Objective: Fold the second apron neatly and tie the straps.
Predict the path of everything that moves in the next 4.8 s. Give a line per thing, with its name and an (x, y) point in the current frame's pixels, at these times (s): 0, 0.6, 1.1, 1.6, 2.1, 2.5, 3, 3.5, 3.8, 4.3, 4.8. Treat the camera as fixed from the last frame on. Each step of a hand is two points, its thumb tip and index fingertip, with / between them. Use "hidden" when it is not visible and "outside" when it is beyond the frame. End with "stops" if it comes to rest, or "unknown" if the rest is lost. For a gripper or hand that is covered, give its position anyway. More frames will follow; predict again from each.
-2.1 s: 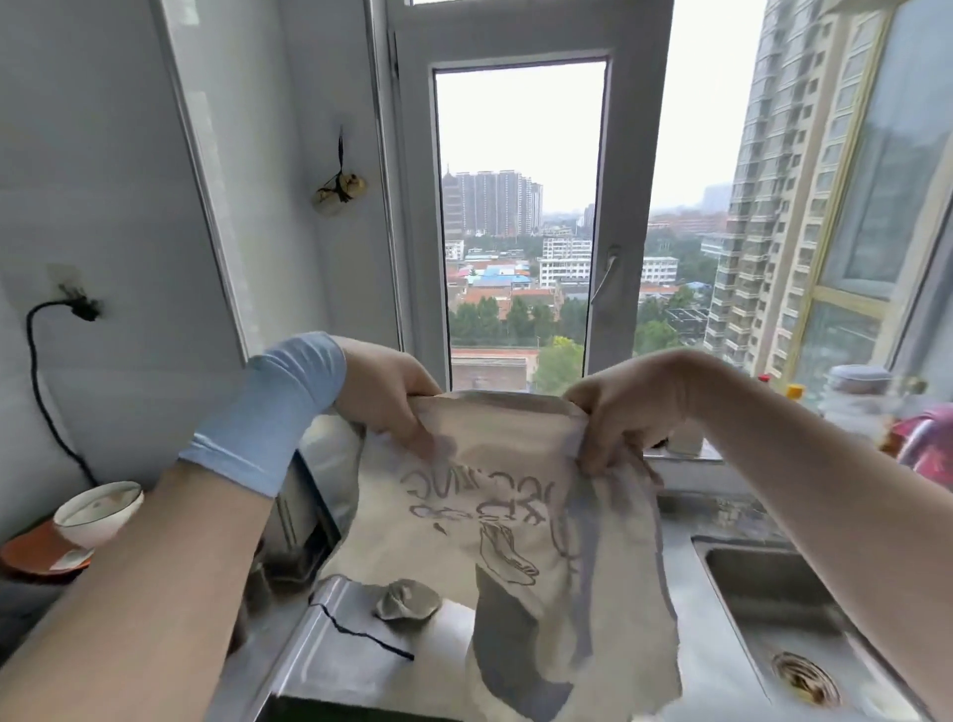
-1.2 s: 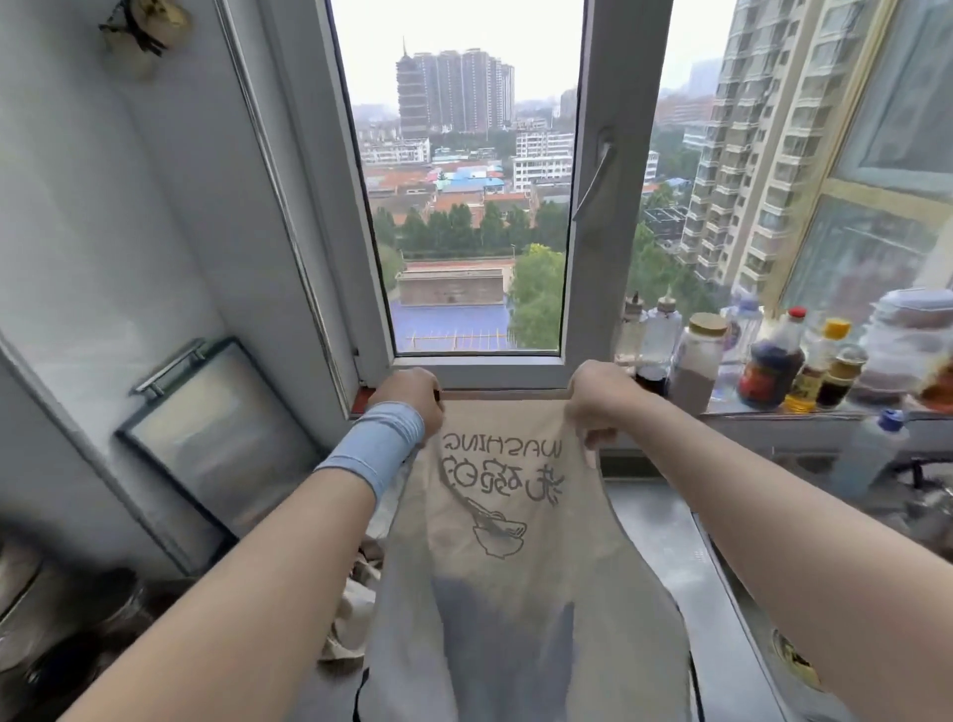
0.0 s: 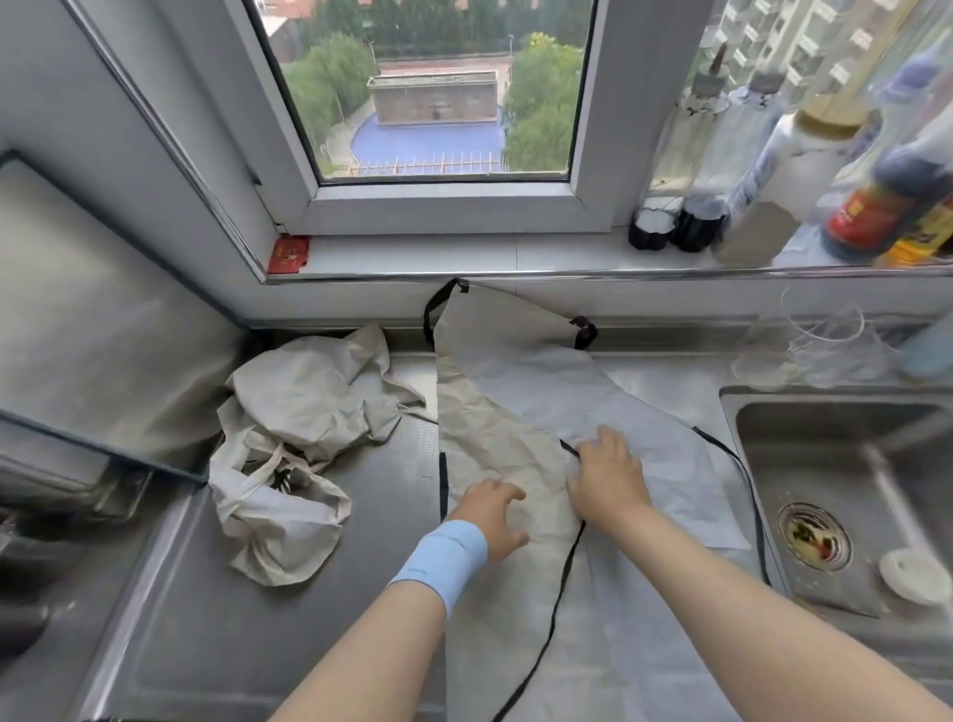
beige printed apron with black straps: (558, 543) (563, 552) (504, 534) (534, 483) (519, 473) (505, 520) (496, 537) (502, 532) (505, 527) (533, 485) (529, 500)
left hand: (525, 532)/(520, 488) (558, 525)/(509, 445) (316, 477)/(297, 426) (480, 338)/(479, 303) (474, 349)/(498, 310) (464, 463)/(475, 453) (432, 441)/(415, 412) (420, 468)/(430, 477) (436, 388)/(445, 365) (437, 366)/(450, 335) (454, 413)/(449, 380)
right hand: (568, 467)/(580, 442) (512, 479)/(517, 484) (478, 500)/(460, 484) (543, 322)/(535, 299) (527, 352)/(530, 355) (537, 459)/(540, 464) (561, 457)/(544, 461) (542, 447)/(549, 469) (574, 404)/(563, 383) (587, 365)/(567, 340) (523, 413)/(525, 374)

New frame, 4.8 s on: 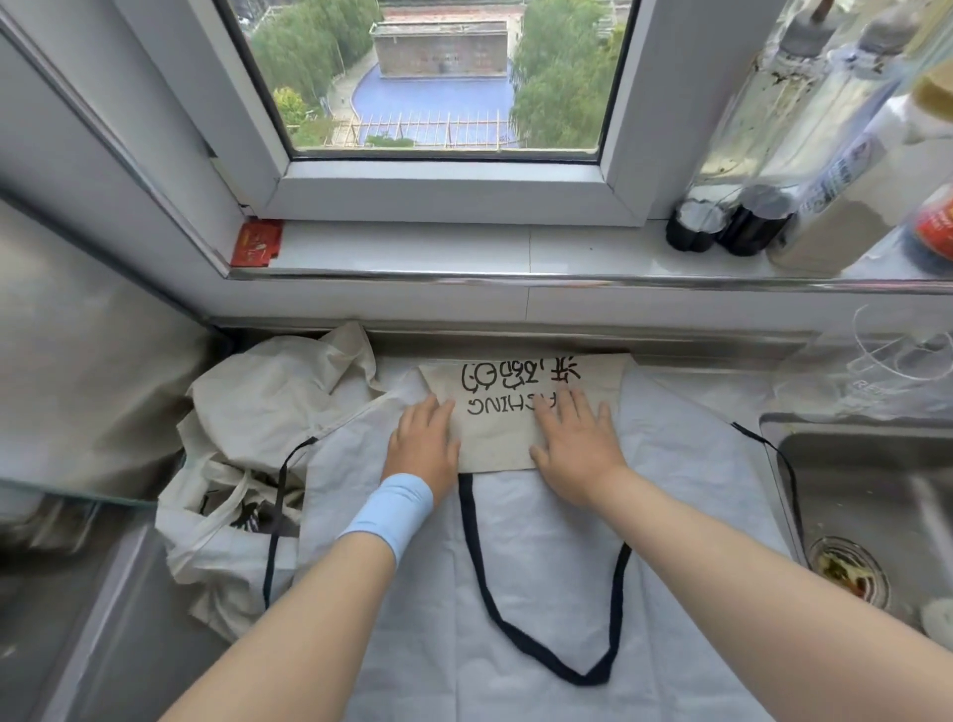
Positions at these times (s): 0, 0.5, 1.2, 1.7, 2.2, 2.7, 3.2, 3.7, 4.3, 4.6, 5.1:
beige printed apron with black straps: (536, 543) (554, 609) (537, 674) outside (612, 682) (588, 644) (569, 586) (566, 542) (560, 534) (540, 532) (542, 532)
left hand: (453, 437)/(448, 397) (298, 633)/(285, 608) outside outside/(390, 698) outside/(541, 676) (475, 652)/(494, 578) (484, 509)/(493, 490) (456, 419)/(467, 392) (512, 472)/(494, 409) (472, 457)/(457, 402) (499, 508)/(475, 442)
right hand: (533, 439)/(536, 391) (465, 654)/(449, 610) outside outside (648, 699)/(642, 632) (573, 626)/(559, 613) (579, 438)/(581, 415) (577, 398)/(571, 401) (580, 422)/(573, 393) (518, 502)/(521, 451) (558, 504)/(552, 452)

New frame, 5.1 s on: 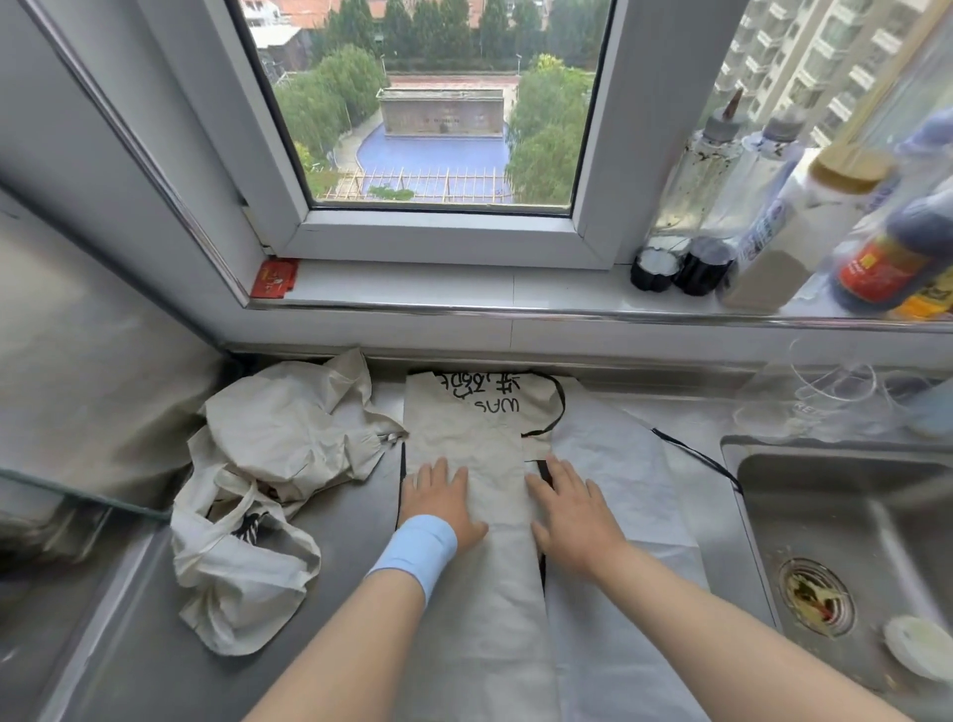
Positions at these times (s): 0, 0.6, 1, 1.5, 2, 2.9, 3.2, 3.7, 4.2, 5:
beige printed apron with black straps: (521, 543) (543, 587) (544, 616) (450, 657) (454, 607) (502, 629) (500, 601) (513, 547) (523, 518) (505, 537)
left hand: (481, 520)/(461, 460) (604, 694)/(599, 633) (621, 656)/(606, 608) (456, 637)/(460, 624) (415, 624)/(412, 628) (478, 481)/(490, 493) (381, 475)/(390, 467) (545, 398)/(539, 390) (557, 386)/(555, 396) (500, 515)/(489, 453)
right hand: (536, 517)/(531, 469) (649, 674)/(701, 609) (658, 678)/(670, 659) (443, 683)/(436, 680) (511, 643)/(497, 597) (500, 500)/(453, 491) (528, 477)/(498, 486) (585, 437)/(574, 395) (560, 435)/(555, 421) (529, 437)/(531, 396)

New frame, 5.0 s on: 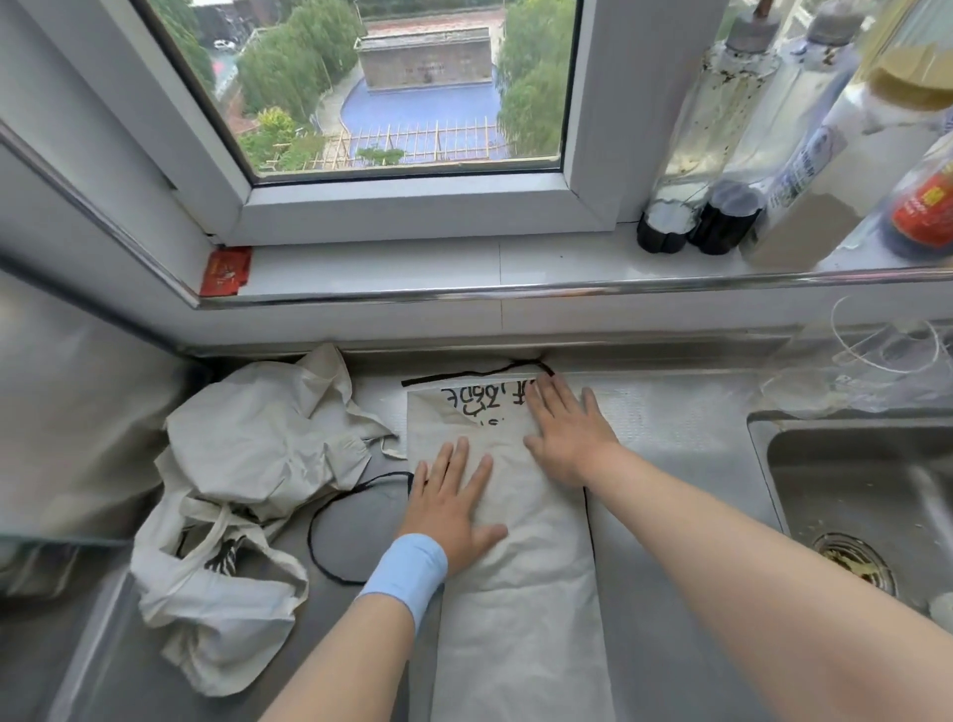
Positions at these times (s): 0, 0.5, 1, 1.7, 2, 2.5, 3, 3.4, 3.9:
beige printed apron with black straps: (509, 543) (502, 558) (507, 626) (510, 693) outside outside (507, 582) (499, 572) (484, 577)
left hand: (502, 520)/(487, 451) (482, 574)/(462, 498) outside/(484, 664) outside outside outside (491, 593)/(500, 545) (501, 606)/(487, 540) (481, 674)/(469, 605)
right hand: (531, 429)/(531, 382) (490, 547)/(499, 479) outside/(521, 655) outside outside outside (569, 507)/(552, 527) (546, 538)/(525, 480) (519, 642)/(497, 586)

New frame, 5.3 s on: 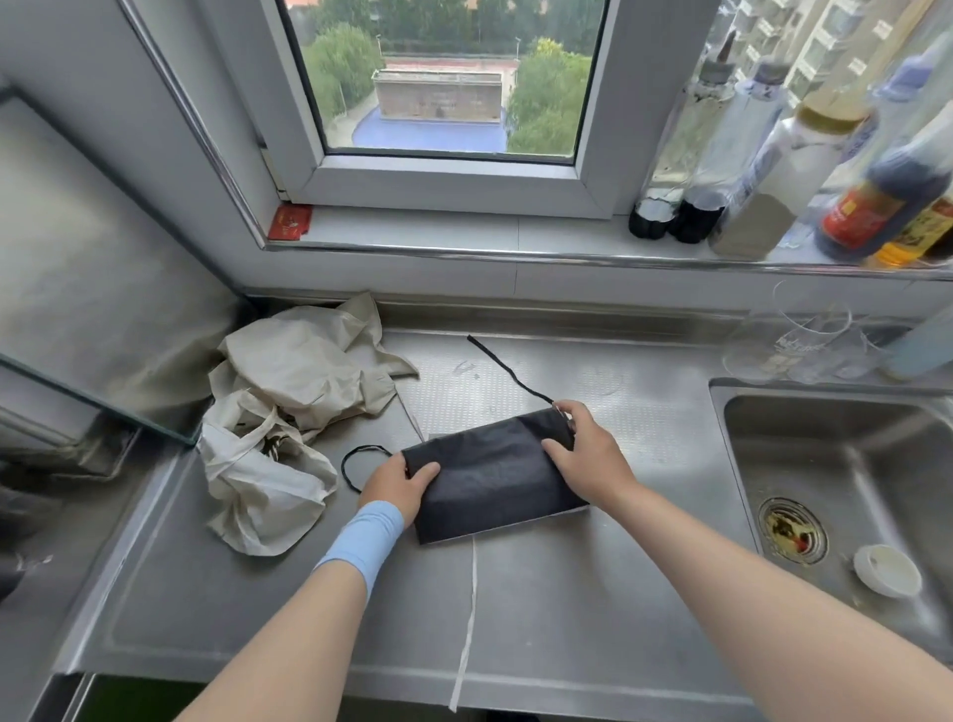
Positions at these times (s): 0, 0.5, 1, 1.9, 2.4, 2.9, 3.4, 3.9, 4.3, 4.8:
beige printed apron with black straps: (494, 476) (501, 473) (506, 473) (518, 472) (515, 474) (512, 471) (526, 475) (514, 469) (516, 461) (514, 448)
left hand: (435, 462)/(420, 469) (510, 483)/(507, 455) (475, 465)/(470, 428) (564, 486)/(571, 443) (506, 483)/(504, 451) (481, 530)/(485, 472) (451, 444)/(458, 426) (488, 504)/(492, 463) (480, 511)/(497, 464) (485, 463)/(475, 471)
right hand: (545, 442)/(553, 410) (565, 474)/(556, 413) (534, 477)/(542, 426) (586, 428)/(588, 414) (539, 480)/(547, 434) (573, 502)/(541, 454) (579, 456)/(583, 445) (559, 480)/(539, 456) (575, 496)/(550, 462) (560, 466)/(581, 473)

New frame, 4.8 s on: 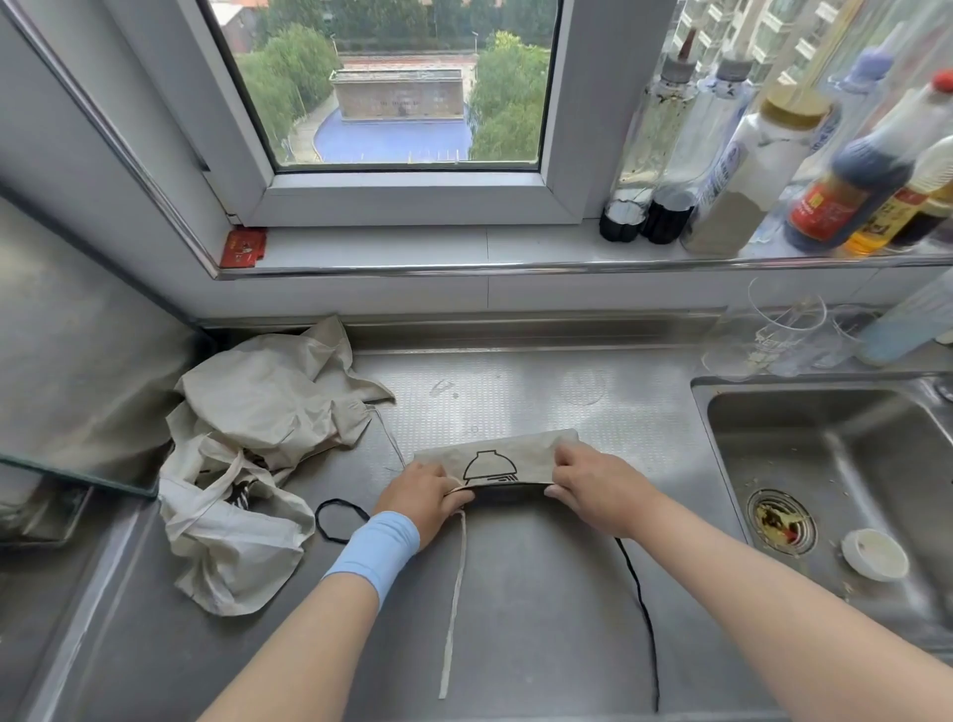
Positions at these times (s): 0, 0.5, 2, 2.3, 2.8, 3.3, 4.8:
beige printed apron with black straps: (499, 470) (493, 473) (495, 474) (495, 462) (489, 448) (498, 447) (310, 576)
left hand: (469, 490)/(460, 497) (493, 512)/(503, 511) (454, 500)/(469, 470) (454, 461)/(457, 455) (444, 439)/(443, 435) (489, 466)/(499, 419) (315, 602)/(345, 565)
right hand: (547, 487)/(569, 490) (548, 466)/(552, 450) (541, 490)/(520, 480) (535, 468)/(530, 458) (527, 432)/(539, 431) (525, 449)/(509, 421) (396, 505)/(369, 466)

